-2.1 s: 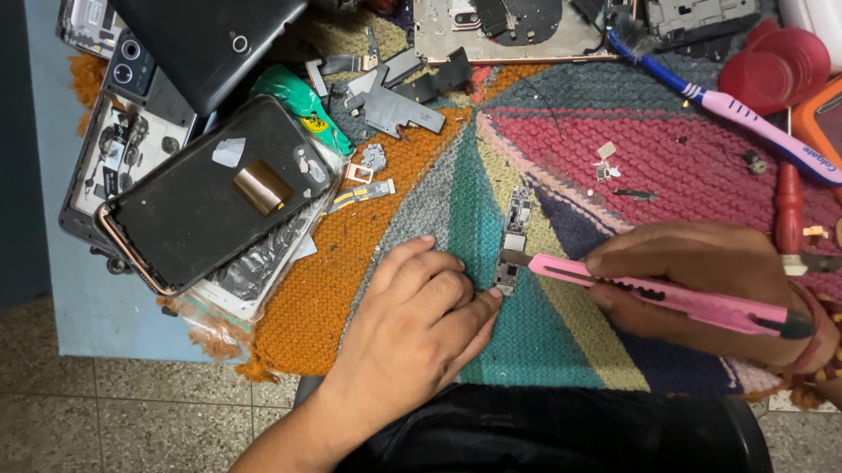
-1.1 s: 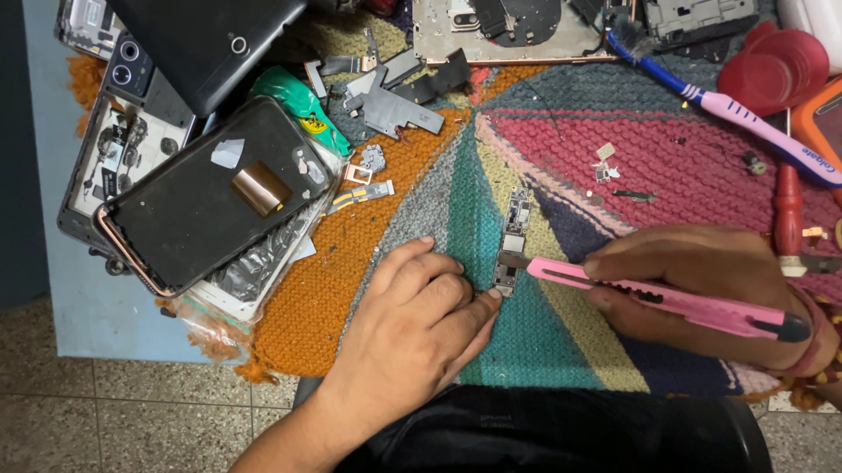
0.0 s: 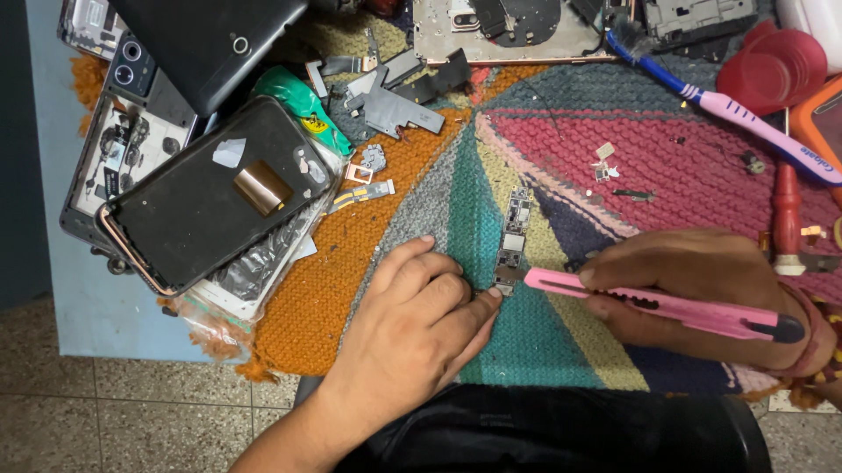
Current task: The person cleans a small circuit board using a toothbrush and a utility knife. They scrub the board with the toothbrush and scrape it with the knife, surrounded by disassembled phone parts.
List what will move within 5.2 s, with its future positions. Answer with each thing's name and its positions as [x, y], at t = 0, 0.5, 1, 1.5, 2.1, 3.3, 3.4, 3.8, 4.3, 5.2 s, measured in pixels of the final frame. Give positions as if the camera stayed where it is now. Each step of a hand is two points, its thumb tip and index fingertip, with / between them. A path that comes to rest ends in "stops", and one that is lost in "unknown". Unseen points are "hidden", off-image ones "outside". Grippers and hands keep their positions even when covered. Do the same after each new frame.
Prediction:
pink utility knife: [653, 304] [650, 305] [650, 308] [651, 305] [653, 295] [653, 293] [655, 287] [656, 288] [670, 247] [663, 243]
right hand: [602, 322]/[599, 282] [598, 319]/[593, 283] [599, 323]/[596, 286] [597, 322]/[593, 285] [598, 308]/[599, 274] [594, 304]/[595, 271] [600, 301]/[602, 267] [601, 299]/[604, 268] [611, 251]/[619, 221] [608, 251]/[609, 220]

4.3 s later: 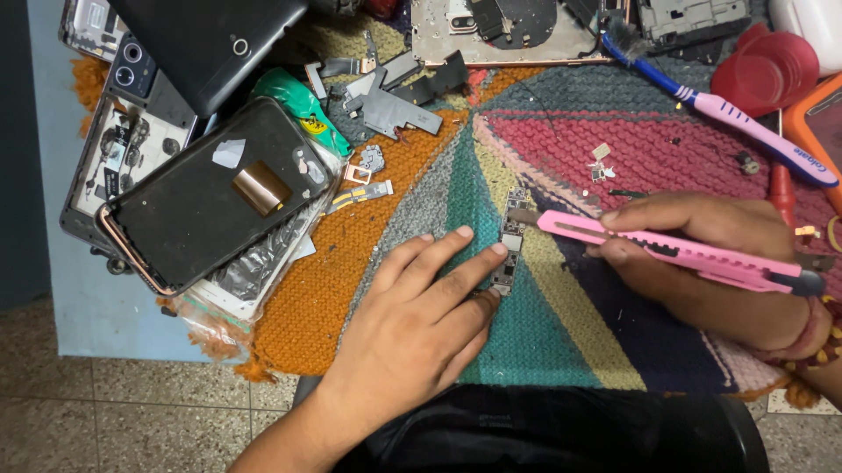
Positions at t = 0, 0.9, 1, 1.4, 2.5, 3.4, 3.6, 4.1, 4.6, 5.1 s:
pink utility knife: [667, 248] [660, 244] [661, 244] [660, 244] [710, 228] [673, 268] [667, 270] stops
small narrow circuit board: [512, 240] [509, 240] [509, 240] [509, 238] [498, 219] stops
left hand: [488, 322]/[495, 295] [488, 321]/[491, 298] [488, 321]/[491, 298] [487, 321]/[493, 297] [489, 312]/[501, 269] [489, 306]/[496, 265] stops
right hand: [609, 252]/[616, 223] [606, 252]/[606, 222] [606, 249]/[607, 220] [603, 249]/[609, 218] [625, 240]/[637, 228] [596, 284]/[601, 263] [593, 286]/[595, 264] [592, 286]/[593, 266] [595, 291]/[595, 270] [593, 294]/[592, 270]

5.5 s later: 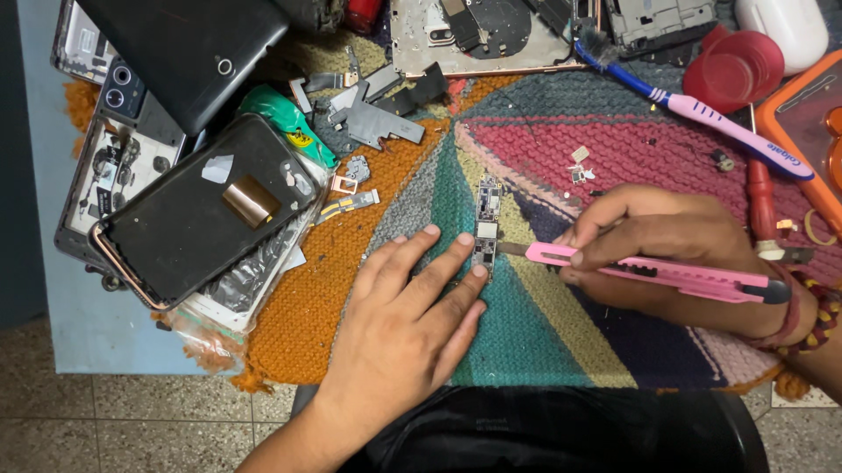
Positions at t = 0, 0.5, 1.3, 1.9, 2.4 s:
pink utility knife: [646, 269] [646, 274] [644, 278] [642, 276] [639, 287]
right hand: [580, 293]/[578, 270] [584, 296]/[577, 272] [580, 298]/[577, 278] [582, 300]/[573, 277] [579, 311]/[576, 288]

